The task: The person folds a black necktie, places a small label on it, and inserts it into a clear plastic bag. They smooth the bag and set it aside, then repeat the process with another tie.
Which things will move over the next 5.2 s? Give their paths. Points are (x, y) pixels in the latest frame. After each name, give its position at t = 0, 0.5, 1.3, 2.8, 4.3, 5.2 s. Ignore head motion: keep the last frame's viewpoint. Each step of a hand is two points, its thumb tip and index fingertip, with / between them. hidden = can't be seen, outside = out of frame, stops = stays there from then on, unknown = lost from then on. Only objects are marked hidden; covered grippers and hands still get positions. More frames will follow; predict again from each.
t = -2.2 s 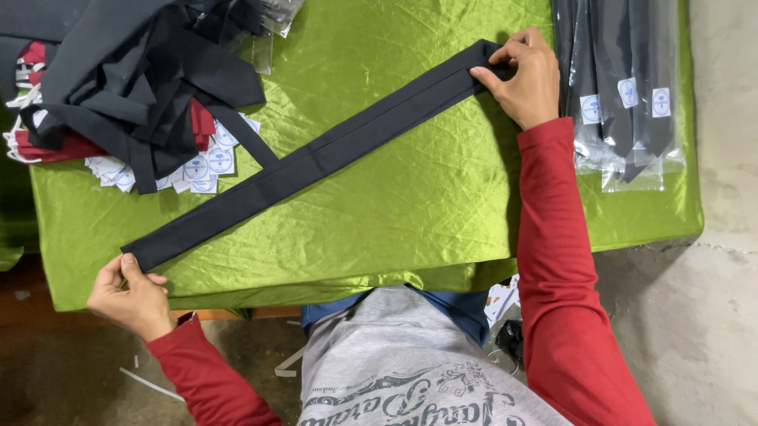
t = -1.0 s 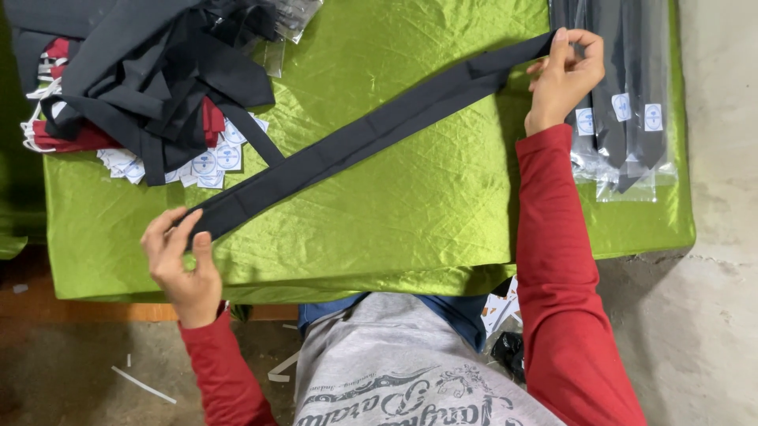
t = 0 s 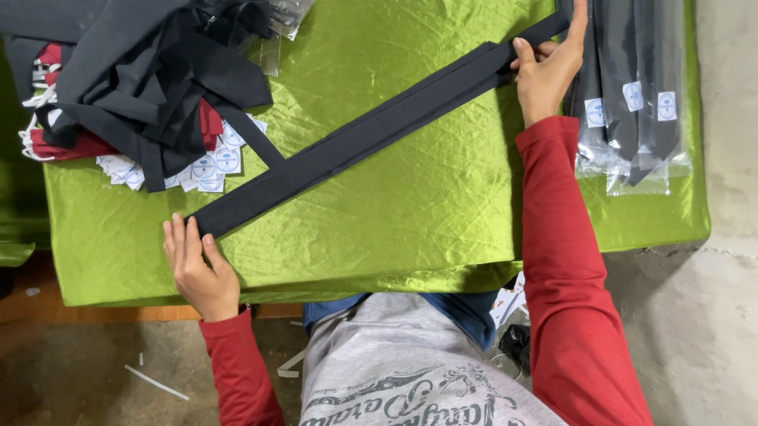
black necktie: (349, 143) (344, 144) (343, 145) (321, 156) (331, 151) (331, 155)
left hand: (203, 234)/(191, 218) (174, 233)/(168, 238) (167, 232)/(151, 228) (394, 135)/(396, 110) (404, 120)/(406, 102) (185, 234)/(147, 218)
right hand: (519, 37)/outside (521, 38)/outside (534, 32)/outside (478, 69)/(472, 62) (410, 117)/(401, 90) (411, 120)/(410, 87)

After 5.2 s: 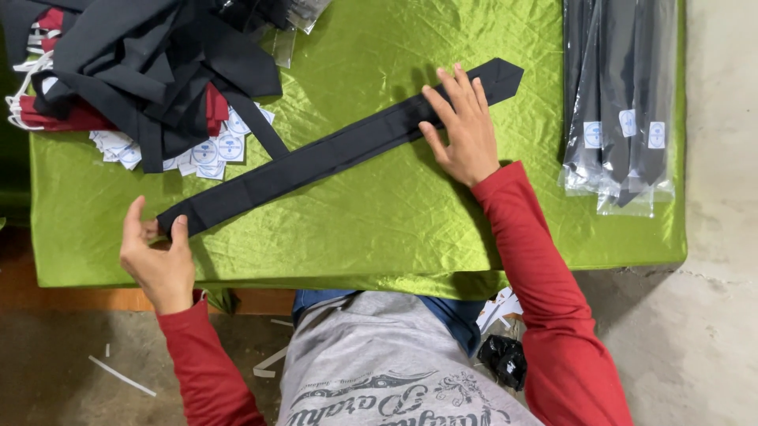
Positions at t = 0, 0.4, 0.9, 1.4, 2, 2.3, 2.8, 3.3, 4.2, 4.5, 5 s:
black necktie: (339, 149) (360, 135) (432, 88) (456, 122) (434, 127) (432, 118) (429, 106) (427, 116) (428, 121) stops
left hand: (179, 217)/(141, 197) (272, 176)/(239, 127) (357, 158)/(354, 121) (411, 216)/(416, 191) (412, 75)/(408, 55) (403, 55)/(391, 34) (418, 56)/(413, 31) (428, 78)/(423, 33) (432, 82)/(432, 49) stops
right hand: (422, 122)/(424, 90) (275, 210)/(275, 156) (473, 63)/(474, 72) (500, 95)/(525, 73) (445, 73)/(463, 27) (441, 68)/(466, 18) (425, 62)/(422, 62) (441, 55)/(434, 66) (448, 49)/(440, 77) (466, 43)/(452, 80) (465, 46)/(452, 84)

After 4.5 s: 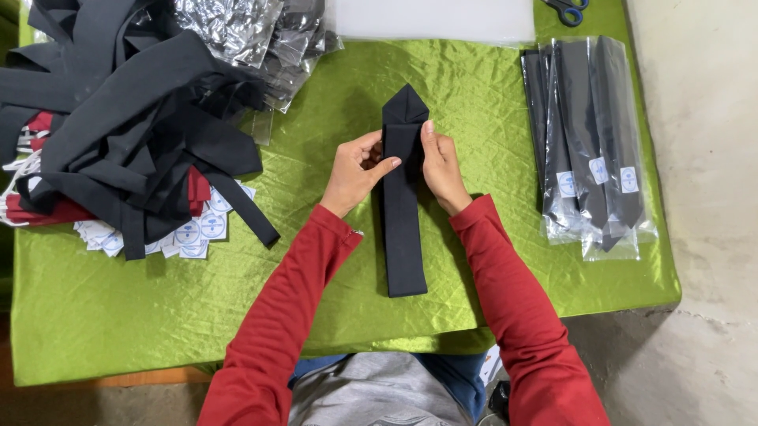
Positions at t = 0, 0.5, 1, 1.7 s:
black necktie: (402, 193) (402, 194) (400, 197) (395, 209)
left hand: (402, 160)/(399, 131) (400, 159)/(397, 131) (387, 145)/(392, 146) (384, 144)/(381, 159)
right hand: (429, 122)/(420, 154) (428, 125)/(421, 158) (401, 128)/(399, 148) (402, 141)/(401, 151)

